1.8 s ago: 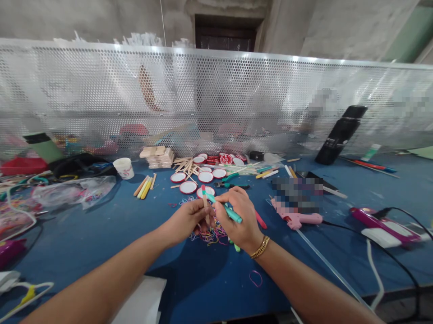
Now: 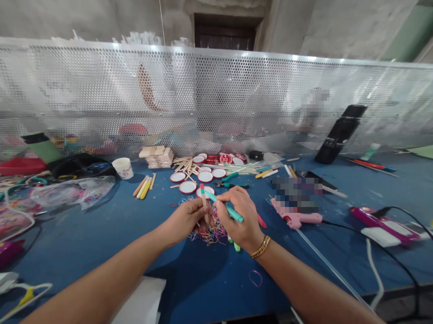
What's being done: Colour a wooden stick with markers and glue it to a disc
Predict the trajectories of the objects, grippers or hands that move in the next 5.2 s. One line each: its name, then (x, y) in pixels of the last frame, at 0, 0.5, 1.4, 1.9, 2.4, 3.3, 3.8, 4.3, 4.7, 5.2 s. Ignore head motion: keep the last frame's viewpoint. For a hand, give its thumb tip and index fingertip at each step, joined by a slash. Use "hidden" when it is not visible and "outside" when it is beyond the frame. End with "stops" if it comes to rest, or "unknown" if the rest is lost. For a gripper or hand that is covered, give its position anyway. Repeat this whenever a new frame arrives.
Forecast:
teal marker: (225, 207) (224, 206) (222, 207) (225, 208) (224, 207) (223, 207) (224, 206) (222, 207) (241, 195) (238, 187)
right hand: (218, 202)/(217, 204) (218, 202)/(216, 205) (218, 202)/(215, 205) (219, 201)/(216, 204) (219, 201)/(216, 204) (218, 202)/(216, 205) (219, 202)/(216, 205) (217, 203)/(215, 206) (234, 189)/(225, 184) (241, 189)/(237, 181)

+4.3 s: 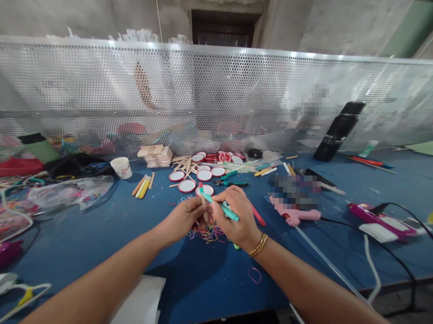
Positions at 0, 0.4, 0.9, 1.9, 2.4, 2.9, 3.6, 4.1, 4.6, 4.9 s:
wooden craft stick with coloured tip: (203, 199) (203, 200) (203, 200) (203, 200) (203, 199) (203, 199) (203, 200) (203, 200) (198, 194) (194, 196)
teal marker: (221, 206) (239, 193) (237, 186) (240, 196) (231, 202) (230, 199) (245, 212) stops
light green marker: (236, 246) (236, 246) (236, 246) (236, 246) (236, 246) (236, 246) (236, 246) (237, 235) (222, 197) (218, 199)
left hand: (214, 204)/(210, 215) (212, 204)/(211, 213) (209, 204)/(210, 212) (210, 205)/(210, 214) (211, 206)/(211, 214) (212, 207)/(211, 214) (211, 206)/(211, 214) (211, 207)/(211, 214) (206, 197)/(205, 207) (204, 195)/(204, 195)
right hand: (216, 202)/(214, 205) (232, 187)/(224, 182) (239, 187)/(236, 180) (246, 197)/(242, 196) (233, 201)/(235, 197) (233, 200)/(231, 197) (233, 200)/(225, 194) (233, 216)/(238, 215) (224, 199)/(226, 201) (213, 198)/(214, 200)

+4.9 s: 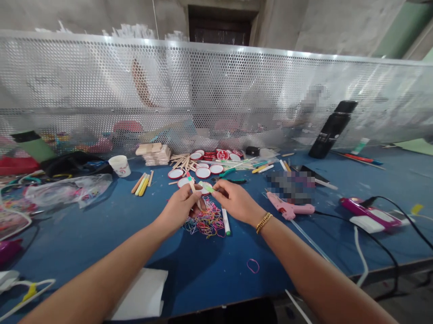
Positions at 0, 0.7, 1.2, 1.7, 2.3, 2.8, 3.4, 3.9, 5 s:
light green marker: (218, 193) (229, 188) (239, 176) (229, 180) (230, 187) (216, 199) stops
left hand: (204, 191)/(203, 191) (209, 191)/(205, 200) (205, 188)/(203, 195) (207, 192)/(209, 193) (208, 198)/(211, 208) (211, 197)/(209, 211) stops
right hand: (212, 194)/(213, 196) (220, 181)/(218, 193) (238, 169)/(227, 166) (221, 186)/(219, 183) (229, 180)/(219, 176) (216, 198)/(216, 200) stops

